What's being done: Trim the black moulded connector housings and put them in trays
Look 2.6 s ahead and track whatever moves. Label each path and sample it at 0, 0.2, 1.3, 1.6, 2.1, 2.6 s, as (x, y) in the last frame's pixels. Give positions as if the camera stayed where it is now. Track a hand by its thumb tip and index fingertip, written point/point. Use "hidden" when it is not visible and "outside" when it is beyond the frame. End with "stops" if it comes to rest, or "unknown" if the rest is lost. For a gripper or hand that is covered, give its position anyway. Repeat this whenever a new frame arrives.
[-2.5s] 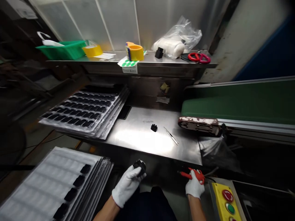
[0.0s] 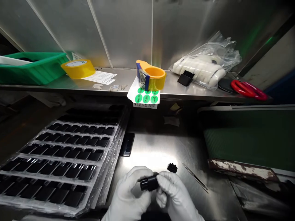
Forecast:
black connector housing: (149, 183) (147, 185) (147, 196) (147, 191) (144, 192) (143, 189)
left hand: (155, 187)/(155, 179) (156, 191)/(154, 183) (147, 205)/(147, 185) (151, 210)/(146, 167) (148, 183)/(145, 169) (149, 196)/(147, 172)
right hand: (158, 176)/(158, 191) (157, 178)/(158, 198) (153, 190)/(158, 213) (153, 190)/(160, 211) (150, 196)/(159, 215) (145, 207)/(150, 196)

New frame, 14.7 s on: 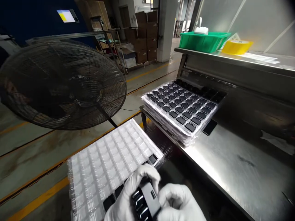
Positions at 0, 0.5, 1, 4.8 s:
black connector housing: (147, 201) (137, 203) (145, 195) hidden
left hand: (158, 200)/(157, 183) (145, 216)/(145, 190) (151, 215)/(146, 175) unknown

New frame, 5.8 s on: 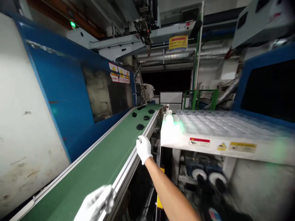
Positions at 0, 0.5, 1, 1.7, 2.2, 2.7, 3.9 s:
black connector housing: (140, 127) (137, 126) (133, 128) hidden hidden hidden hidden
left hand: (118, 177)/(114, 191) (128, 123)/(125, 122) (136, 112)/(133, 110) unknown
right hand: (137, 141)/(139, 139) (137, 126)/(138, 126) (133, 130)/(135, 125) unknown

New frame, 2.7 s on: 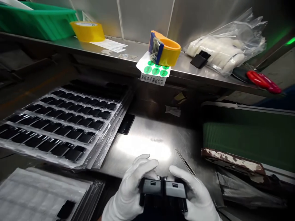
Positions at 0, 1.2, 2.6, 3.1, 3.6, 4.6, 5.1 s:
black connector housing: (151, 193) (128, 216) (117, 219) outside (120, 214) (140, 182) (151, 186)
black connector housing: (175, 195) (162, 180) stops
trimming knife with cream handle: (185, 163) (186, 162) hidden hidden (181, 210) (176, 198) (178, 212)
left hand: (162, 198)/(157, 164) outside/(139, 213) (110, 196)/(128, 205) (109, 200)/(132, 210) (112, 192)/(145, 183) (134, 189)/(136, 171) (156, 199)/(158, 173)
right hand: (172, 197)/(172, 171) (182, 165)/(185, 159) unknown

